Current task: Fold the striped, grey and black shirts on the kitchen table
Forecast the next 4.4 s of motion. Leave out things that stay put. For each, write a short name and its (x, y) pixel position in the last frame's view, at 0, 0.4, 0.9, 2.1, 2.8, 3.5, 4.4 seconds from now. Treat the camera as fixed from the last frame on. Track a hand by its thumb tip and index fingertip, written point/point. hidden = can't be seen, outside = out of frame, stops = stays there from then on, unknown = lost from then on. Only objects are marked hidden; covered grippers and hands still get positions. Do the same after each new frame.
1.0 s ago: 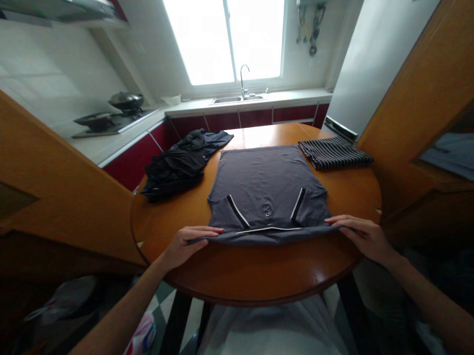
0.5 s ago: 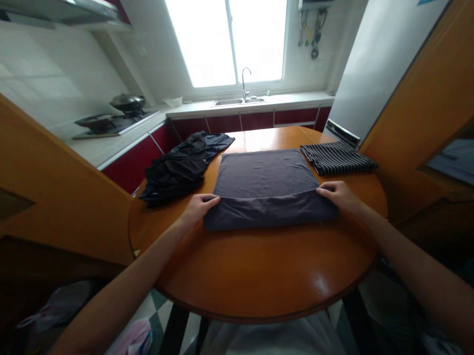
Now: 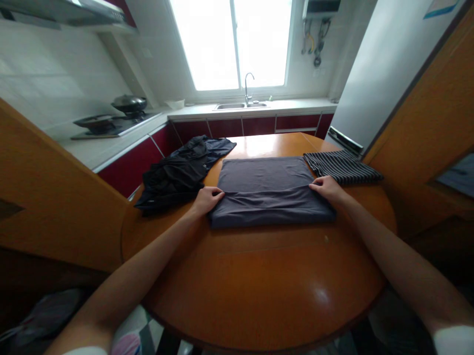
left hand: (225, 193)/(225, 195) (226, 190)/(226, 191) (225, 188)/(225, 189) (262, 202)/(263, 189) (252, 221)/(254, 223) (243, 215)/(243, 220) (258, 210)/(261, 195)
right hand: (309, 186)/(310, 189) (307, 183)/(308, 186) (308, 181)/(308, 184) (268, 197)/(270, 185) (287, 214)/(286, 218) (293, 213)/(291, 218) (273, 204)/(272, 190)

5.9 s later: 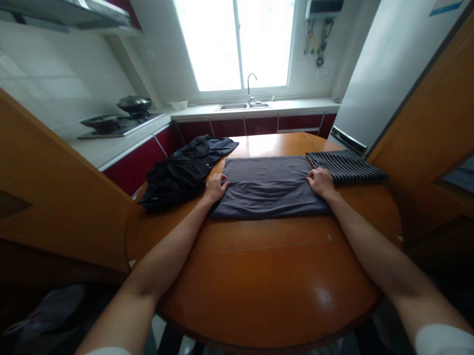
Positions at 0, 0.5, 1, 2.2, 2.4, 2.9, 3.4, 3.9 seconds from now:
grey polo shirt: (270, 188) (270, 189) (269, 189) (267, 197) stops
left hand: (227, 182)/(226, 179) (260, 213)/(262, 197) (230, 220)/(234, 200) (219, 232)/(219, 235) (218, 231)/(218, 236) (216, 232)/(215, 237) (220, 234)/(217, 237) (266, 208)/(266, 193)
right hand: (308, 177)/(309, 177) (279, 207)/(279, 192) (319, 208)/(319, 195) (315, 226)/(315, 233) (316, 227)/(317, 233) (316, 228)/(316, 234) (312, 232)/(316, 236) (271, 206)/(272, 192)

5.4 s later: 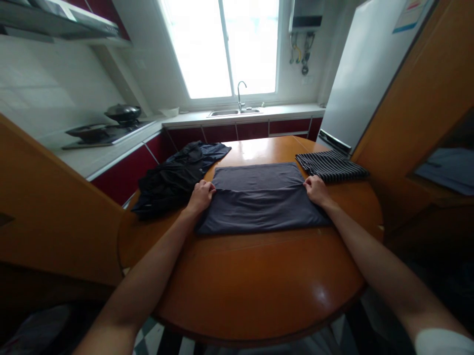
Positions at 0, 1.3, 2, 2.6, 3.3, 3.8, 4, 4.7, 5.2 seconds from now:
left hand: (214, 190)/(215, 191) (246, 207)/(248, 195) (250, 214)/(252, 199) (249, 210)/(249, 196) (218, 193)/(217, 193) (218, 193)/(217, 194) (217, 192)/(216, 193) (253, 209)/(255, 195) (252, 209)/(254, 195)
right hand: (305, 184)/(304, 185) (288, 193)/(289, 182) (286, 197)/(290, 188) (280, 198)/(278, 187) (299, 186)/(298, 187) (299, 186)/(300, 188) (300, 183)/(301, 185) (265, 204)/(262, 192) (280, 193)/(284, 185)

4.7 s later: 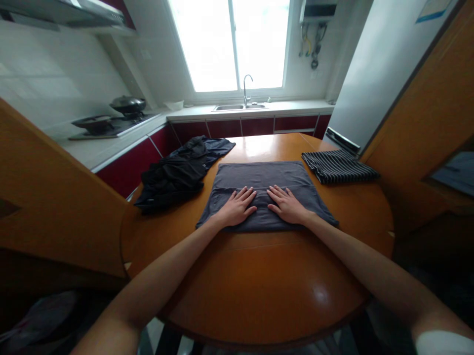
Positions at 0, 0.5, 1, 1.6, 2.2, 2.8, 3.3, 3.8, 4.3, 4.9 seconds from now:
grey polo shirt: (264, 196) (264, 197) (264, 196) (262, 196) (262, 196) (264, 197) (263, 196) (263, 196) (264, 198) (263, 225)
left hand: (256, 208)/(259, 194) (255, 209)/(258, 194) (255, 206)/(253, 191) (260, 212)/(263, 198) (232, 197)/(230, 187) (254, 213)/(257, 198) (246, 222)/(249, 204) (208, 231)/(219, 217) (203, 223)/(219, 217) (186, 242)/(188, 247)
right hand: (269, 204)/(266, 191) (284, 193)/(289, 184) (286, 190)/(291, 178) (283, 200)/(285, 188) (302, 198)/(304, 188) (288, 206)/(287, 192) (293, 216)/(291, 200) (321, 225)/(312, 210) (329, 220)/(315, 216) (359, 221)/(351, 220)

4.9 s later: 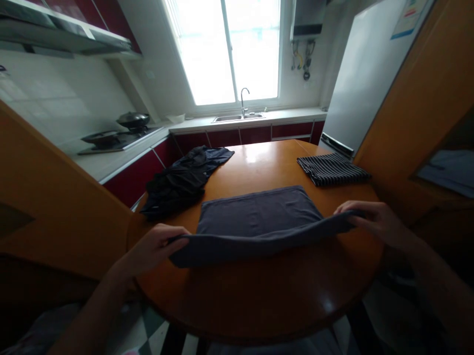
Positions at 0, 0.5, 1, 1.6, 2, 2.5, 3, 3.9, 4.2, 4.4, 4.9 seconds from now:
grey polo shirt: (259, 225) (257, 214) (259, 215) (258, 212) (256, 213) (258, 213) (262, 214) stops
left hand: (189, 242)/(190, 249) (213, 200)/(209, 204) (210, 200)/(209, 202) (255, 211)/(256, 199) (253, 210)/(254, 199) (253, 211)/(253, 199) (248, 210)/(246, 200) (246, 214)/(243, 201) (221, 210)/(217, 199) (214, 210)/(209, 200) (254, 207)/(252, 195)
right hand: (346, 217)/(340, 217) (297, 183)/(297, 184) (297, 183)/(296, 183) (255, 210)/(254, 198) (283, 190)/(286, 183) (262, 204)/(261, 195) (266, 207)/(264, 198) (255, 216)/(253, 204) (267, 207)/(266, 197) (276, 199)/(277, 190) (278, 194)/(279, 185)

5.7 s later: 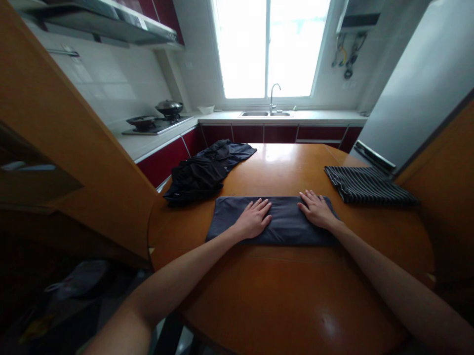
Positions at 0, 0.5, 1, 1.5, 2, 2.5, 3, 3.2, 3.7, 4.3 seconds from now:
grey polo shirt: (277, 221) (277, 221) (276, 220) (276, 220) (277, 219) (260, 220) (260, 219) (260, 218) (253, 217) (245, 211)
left hand: (271, 216)/(273, 204) (279, 228)/(279, 209) (286, 243)/(293, 225) (285, 243)/(294, 225) (286, 240)/(293, 226) (285, 218)/(291, 203) (284, 218)/(284, 204) (282, 215)/(280, 193) (248, 206)/(251, 188) (239, 195)/(236, 182)
right hand: (299, 203)/(299, 193) (312, 198)/(312, 195) (321, 196)/(325, 194) (319, 202)/(326, 206) (322, 199)/(323, 184) (285, 216)/(285, 190) (301, 200)/(296, 194) (299, 197)/(295, 193) (280, 221)/(277, 200) (279, 236)/(263, 213)

